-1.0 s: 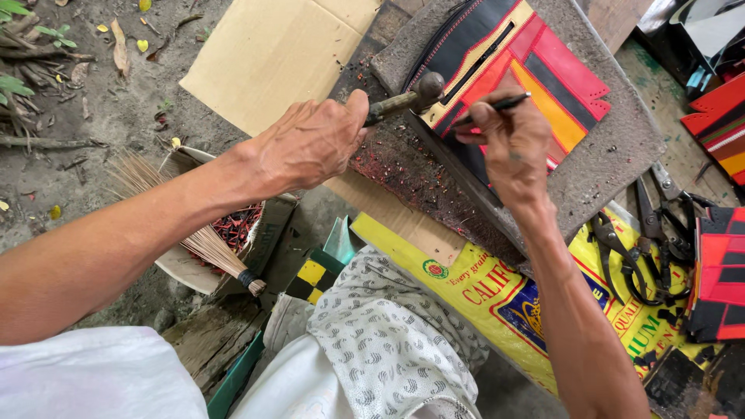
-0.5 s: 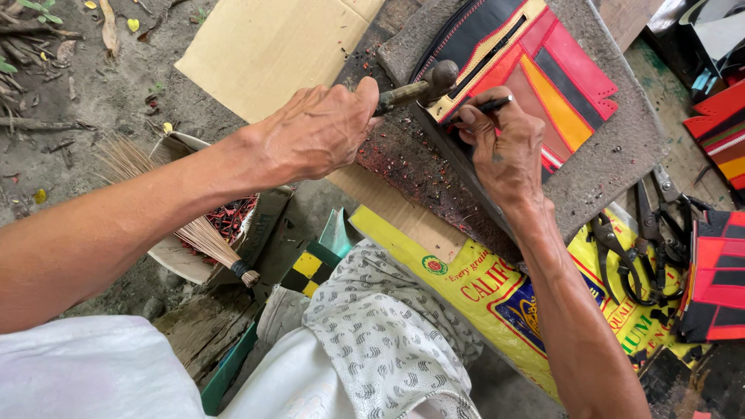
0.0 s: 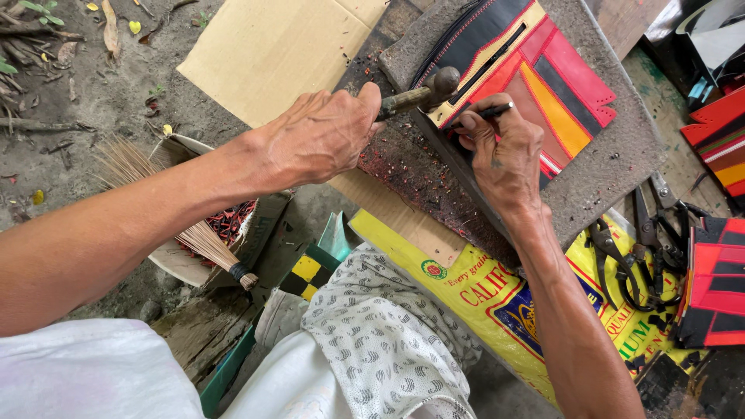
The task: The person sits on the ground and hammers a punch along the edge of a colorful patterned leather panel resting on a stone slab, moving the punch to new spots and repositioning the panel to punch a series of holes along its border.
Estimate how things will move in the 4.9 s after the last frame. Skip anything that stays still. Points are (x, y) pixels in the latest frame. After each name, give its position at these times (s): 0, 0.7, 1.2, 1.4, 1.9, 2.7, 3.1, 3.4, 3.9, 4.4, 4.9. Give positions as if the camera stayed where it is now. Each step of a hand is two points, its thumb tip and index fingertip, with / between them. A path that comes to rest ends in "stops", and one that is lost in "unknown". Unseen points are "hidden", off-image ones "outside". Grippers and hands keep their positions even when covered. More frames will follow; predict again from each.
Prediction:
ball-peen hammer: (418, 95) (495, 58) (488, 75) (520, 32) (471, 86) (411, 92) (413, 93) (413, 93) (417, 93) (520, 69) outside
black metal hole punch: (484, 114) (470, 109) (468, 107) (470, 104) (458, 106) (463, 114) (488, 116) (487, 121) (481, 121) (476, 116) (469, 118)
left hand: (377, 126)/(355, 114) (448, 108)/(405, 96) (452, 108)/(415, 89) (462, 89)/(419, 70) (431, 107)/(404, 95) (393, 119)/(358, 117) (391, 125)/(356, 120) (392, 124)/(356, 119) (395, 123)/(362, 116) (479, 109)/(441, 85) (554, 24)/(539, 12)
right hand: (468, 109)/(470, 114) (459, 110)/(464, 110) (456, 107)/(459, 108) (452, 106)/(458, 109) (445, 106)/(455, 105) (448, 111)/(462, 117) (474, 115)/(474, 120) (473, 119)/(473, 124) (467, 118)/(469, 125) (460, 115)/(468, 118) (454, 116)/(463, 124)

